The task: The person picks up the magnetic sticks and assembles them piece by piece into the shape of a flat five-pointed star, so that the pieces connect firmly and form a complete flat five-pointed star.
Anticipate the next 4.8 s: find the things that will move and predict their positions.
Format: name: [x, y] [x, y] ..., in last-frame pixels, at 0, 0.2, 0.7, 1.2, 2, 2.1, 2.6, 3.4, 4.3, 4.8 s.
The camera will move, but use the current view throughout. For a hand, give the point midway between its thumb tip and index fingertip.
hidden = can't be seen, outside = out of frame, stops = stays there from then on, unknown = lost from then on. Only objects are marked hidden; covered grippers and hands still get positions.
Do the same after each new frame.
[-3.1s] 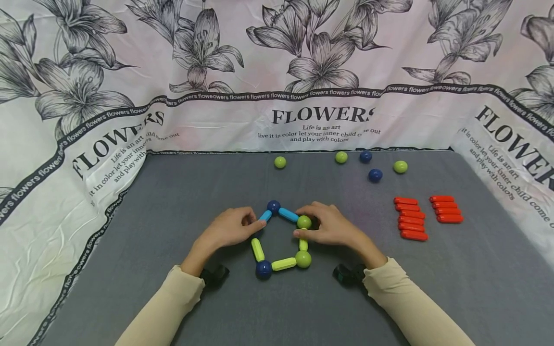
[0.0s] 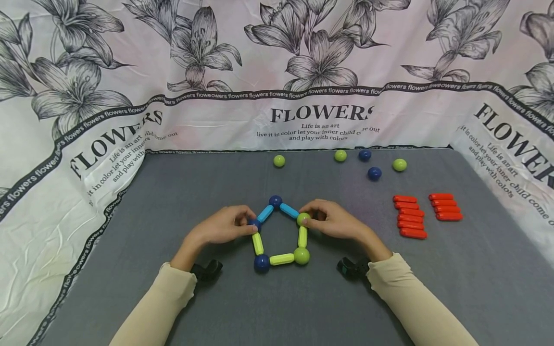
left hand: [262, 225] [262, 223] [263, 222] [264, 222] [266, 223] [266, 223] [266, 221] [296, 239] [303, 257] [301, 251]

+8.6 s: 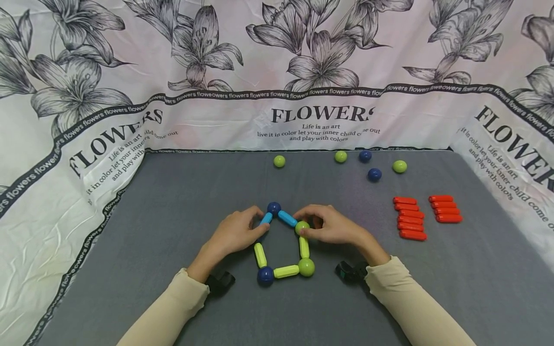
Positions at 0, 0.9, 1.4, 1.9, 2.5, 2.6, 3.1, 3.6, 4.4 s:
magnetic stick and ball pentagon: [280, 243] [282, 242] [282, 239] [282, 238] [281, 238] [282, 238] [279, 236] [277, 235] [274, 232]
red magnetic stick: [413, 235] [413, 235] [413, 235] [413, 235] [413, 235] [413, 235] [413, 235] [414, 235] [395, 229]
left hand: [271, 221] [268, 225] [266, 227] [267, 226] [267, 227] [267, 227] [265, 225] [262, 225] [259, 223]
right hand: [300, 225] [302, 224] [303, 223] [306, 218] [323, 201] [326, 198] [366, 197] [417, 235] [398, 231]

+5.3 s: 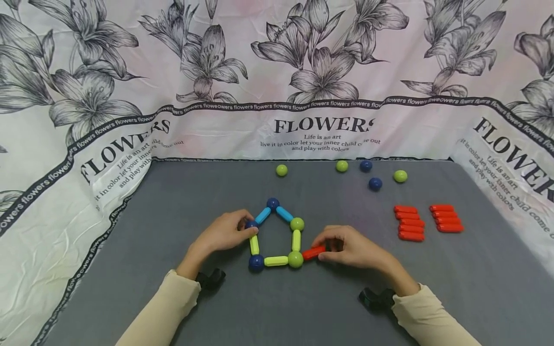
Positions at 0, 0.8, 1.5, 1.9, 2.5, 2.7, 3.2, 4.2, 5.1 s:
red magnetic stick: [405, 209] [405, 209] [405, 209] [405, 209] [405, 209] [405, 209] [406, 209] [405, 208] [367, 209]
right hand: [319, 252] [318, 253] [321, 252] [321, 250] [361, 216] [374, 208] [401, 204] [407, 209] [367, 210]

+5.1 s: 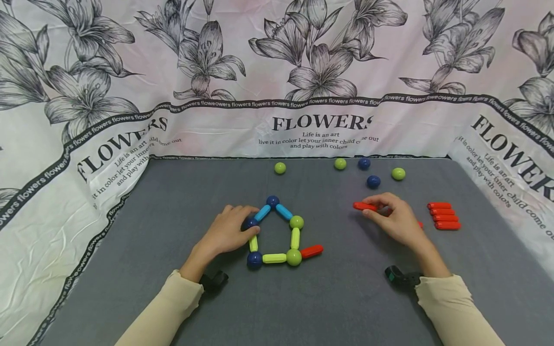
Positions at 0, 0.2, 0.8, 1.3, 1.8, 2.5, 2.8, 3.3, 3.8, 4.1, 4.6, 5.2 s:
red magnetic stick: [365, 207] [333, 220] [316, 227] [315, 231] [314, 232] stops
dark blue magnetic ball: [373, 182] [373, 182] [373, 182] [373, 182] [373, 182] [373, 182] [373, 182] [373, 182] [373, 181] [367, 185] [335, 233] [327, 245]
right hand: [365, 208] [336, 220] [318, 227] [320, 236] [315, 245] [314, 245] [319, 240] [354, 196] [377, 177] [367, 184] [336, 233] [327, 243]

